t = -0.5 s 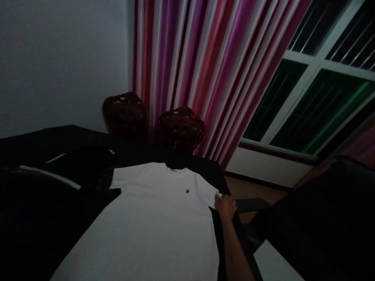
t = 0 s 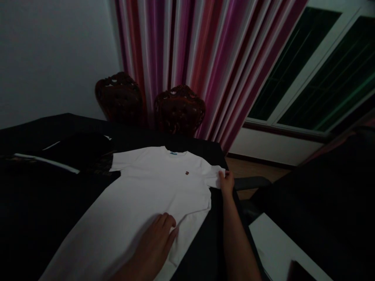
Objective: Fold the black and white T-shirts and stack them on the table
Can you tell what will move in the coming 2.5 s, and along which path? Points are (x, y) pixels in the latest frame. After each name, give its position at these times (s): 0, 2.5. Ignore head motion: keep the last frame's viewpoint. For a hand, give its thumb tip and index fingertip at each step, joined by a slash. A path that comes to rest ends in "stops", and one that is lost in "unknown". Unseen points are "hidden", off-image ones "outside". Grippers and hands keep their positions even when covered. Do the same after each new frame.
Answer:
white T-shirt with small chest emblem: (144, 211) (135, 190)
right hand: (221, 172)/(224, 173) (131, 170)/(144, 158)

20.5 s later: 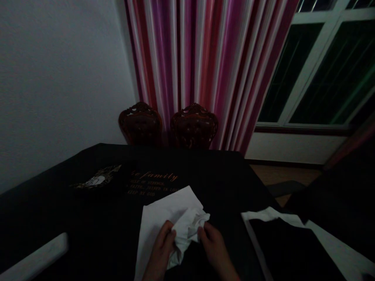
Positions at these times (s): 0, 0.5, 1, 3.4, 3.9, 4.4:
white T-shirt with blue print: (171, 228) (186, 216) (203, 202) (194, 220) (170, 217) (167, 216)

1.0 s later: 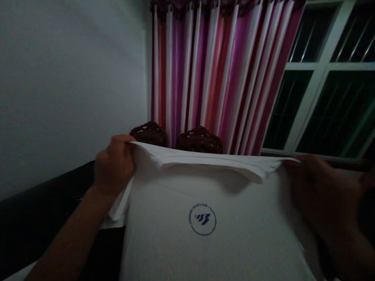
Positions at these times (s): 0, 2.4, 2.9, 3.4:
white T-shirt with blue print: (208, 226) (194, 257) (170, 248) (168, 247)
right hand: (270, 162)/(268, 167) (240, 197)/(239, 199) (164, 176)/(164, 177) (170, 208)/(176, 198)

